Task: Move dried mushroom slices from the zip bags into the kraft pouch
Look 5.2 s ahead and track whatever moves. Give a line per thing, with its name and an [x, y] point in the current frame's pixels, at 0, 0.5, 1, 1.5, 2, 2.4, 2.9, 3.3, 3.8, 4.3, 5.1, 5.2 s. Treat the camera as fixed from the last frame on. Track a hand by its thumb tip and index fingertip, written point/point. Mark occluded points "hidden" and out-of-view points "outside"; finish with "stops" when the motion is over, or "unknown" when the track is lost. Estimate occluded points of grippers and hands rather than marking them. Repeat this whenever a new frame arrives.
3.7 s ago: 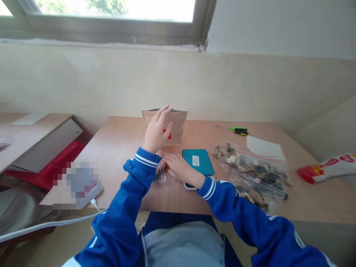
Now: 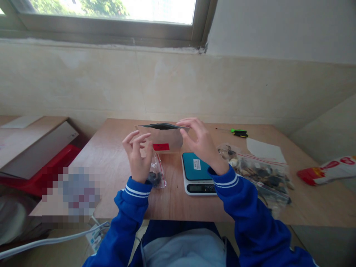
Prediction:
small clear zip bag: [156, 174] [154, 175] [156, 173] [166, 179] [163, 176] [160, 173] [157, 171] [153, 171] [147, 173] [131, 158] stops
handful of dark mushroom slices: [155, 178] [152, 180] [158, 186] [165, 184] [164, 186] [172, 176] [167, 185] [166, 184] [179, 175] [188, 177] [205, 168] [208, 161]
left hand: [151, 144]/[147, 136] [147, 169]/[145, 170] [152, 168]/[152, 168] [163, 164]/[160, 164] [158, 162]/[156, 166] [153, 162]/[150, 163] [147, 165]/[149, 168] [140, 166]/[146, 165] [136, 165]/[138, 163] [124, 156]/[108, 152] [139, 150]/[131, 138] [141, 142]/[136, 129]
right hand: [183, 131]/[177, 127] [175, 172]/[166, 171] [164, 180]/[160, 178] [161, 194]/[163, 179] [164, 188]/[166, 183] [172, 176]/[173, 174] [159, 189]/[166, 187] [160, 184]/[167, 184] [174, 173]/[178, 173] [182, 172]/[180, 170] [199, 163]/[197, 163] [201, 156]/[199, 155]

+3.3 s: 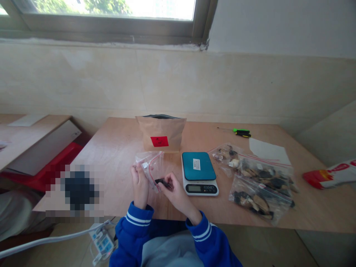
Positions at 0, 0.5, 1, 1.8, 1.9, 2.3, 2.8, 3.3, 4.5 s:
kraft pouch with red label: [161, 133] [161, 133] [161, 133] [161, 133] [161, 133] [167, 137] [161, 142] [162, 139] [159, 135]
small clear zip bag: [151, 170] [145, 171] [129, 156] stops
clear zip bag with red seal: [267, 176] [267, 176] [267, 176] [267, 176] [267, 176] [267, 176] [267, 176] hidden [307, 160]
handful of dark mushroom slices: [164, 183] [178, 175] [186, 177] [203, 168] [206, 160] [175, 110] [165, 129] hidden hidden
left hand: [139, 164]/[145, 164] [135, 163]/[137, 161] [124, 154]/[108, 149] [138, 148]/[131, 136] [140, 140]/[135, 128] [162, 131]/[163, 126] [162, 148]/[165, 145] [163, 144]/[162, 126] [232, 207]/[238, 206]
right hand: [159, 183]/[165, 183] [172, 172]/[176, 173] [180, 171]/[179, 169] [197, 163]/[195, 163] [199, 155]/[197, 155] [166, 110]/[165, 110] [159, 132]/[151, 131] [228, 134]/[219, 132] [315, 153]/[311, 154]

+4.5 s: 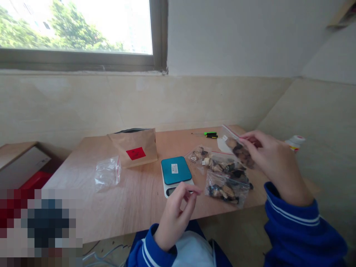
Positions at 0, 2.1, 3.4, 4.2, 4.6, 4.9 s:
clear zip bag with red seal: [238, 148] [167, 183] [150, 182] [143, 186] [129, 183] [106, 177]
handful of tan and dark mushroom slices: hidden hidden hidden [155, 188] [154, 178] [158, 178]
handful of brown mushroom slices: hidden hidden hidden hidden [128, 188] [105, 185]
left hand: [194, 194]/[200, 193] [154, 186]/[162, 180] [145, 177]/[146, 180] [138, 180]/[139, 184] [125, 179]/[129, 184] [97, 175]/[103, 180]
right hand: [241, 141]/[241, 143] [180, 168]/[180, 165] [156, 188]/[156, 178] [142, 197]/[146, 182] [146, 178]/[151, 172] [157, 170]/[156, 169]

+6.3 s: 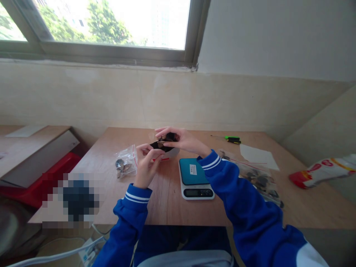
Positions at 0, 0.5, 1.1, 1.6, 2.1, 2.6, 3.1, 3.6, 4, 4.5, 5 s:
kraft pouch with red label: [164, 151] [164, 151] [163, 140] stops
clear zip bag with red seal: [126, 163] [126, 163] [127, 161] [124, 161] [140, 165] [154, 169] [162, 160] [164, 163] [168, 160] [149, 161] [129, 160]
handful of brown mushroom slices: [122, 167] [122, 167] [122, 163] [125, 166] [146, 176] [153, 180] [163, 170] [165, 171] [168, 167] [174, 165] [189, 150]
left hand: [162, 155]/[163, 153] [160, 151]/[162, 147] [127, 158]/[114, 157] [121, 164]/[109, 161] [133, 169]/[123, 160] [145, 165]/[141, 169] [152, 169]/[148, 161] [157, 172]/[151, 168] [160, 173]/[159, 168] [139, 172]/[139, 171] unknown
right hand: [164, 146]/[156, 138] [168, 146]/[157, 126] [175, 131]/[168, 126] [166, 155]/[161, 160] [156, 163]/[156, 156] [153, 180]/[156, 171] [164, 172]/[166, 167] [163, 172]/[161, 171] [163, 171]/[162, 167] [169, 166]/[169, 164] [185, 148]/[183, 148]

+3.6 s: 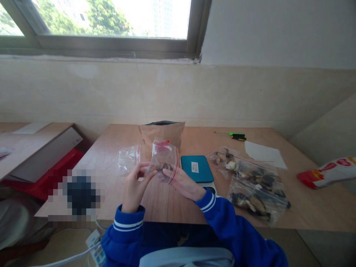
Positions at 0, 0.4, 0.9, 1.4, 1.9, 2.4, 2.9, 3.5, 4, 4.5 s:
kraft pouch with red label: [162, 136] [162, 136] [162, 136] [162, 136] [162, 136] [161, 141] [159, 145] [159, 145] [158, 143] [165, 140]
clear zip bag with red seal: [164, 161] [168, 158] [149, 159] [130, 157] stops
handful of brown mushroom slices: [165, 170] [168, 165] [174, 163] [190, 149] [175, 108] [173, 120] [170, 135] [160, 133] hidden hidden
left hand: [157, 171]/[152, 166] [160, 171]/[159, 166] [139, 170]/[139, 169] unknown
right hand: [163, 171]/[161, 169] [162, 169]/[162, 165] [169, 164]/[170, 162] [186, 146]/[184, 145] [167, 114]/[166, 110] [165, 129]/[163, 125] [164, 147]/[154, 137] [150, 143]/[154, 133] [149, 138]/[157, 141] [252, 174]/[246, 176]

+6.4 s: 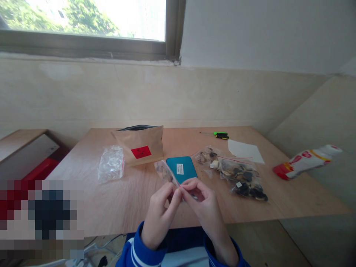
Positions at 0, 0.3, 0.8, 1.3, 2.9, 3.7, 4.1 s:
clear zip bag with red seal: [171, 179] [168, 180] [171, 188] [169, 186] [185, 186] [172, 181] [164, 182]
left hand: [180, 190]/[179, 203] [175, 187]/[178, 201] [176, 192]/[179, 206] [172, 187]/[175, 202] [170, 183]/[177, 178] [161, 178]/[167, 174] [155, 173]/[156, 180]
right hand: [180, 188]/[182, 194] [175, 191]/[180, 197] [182, 184]/[183, 189] [179, 188]/[177, 191] [205, 172]/[205, 173] [177, 183]/[176, 173] [166, 186]/[168, 186]

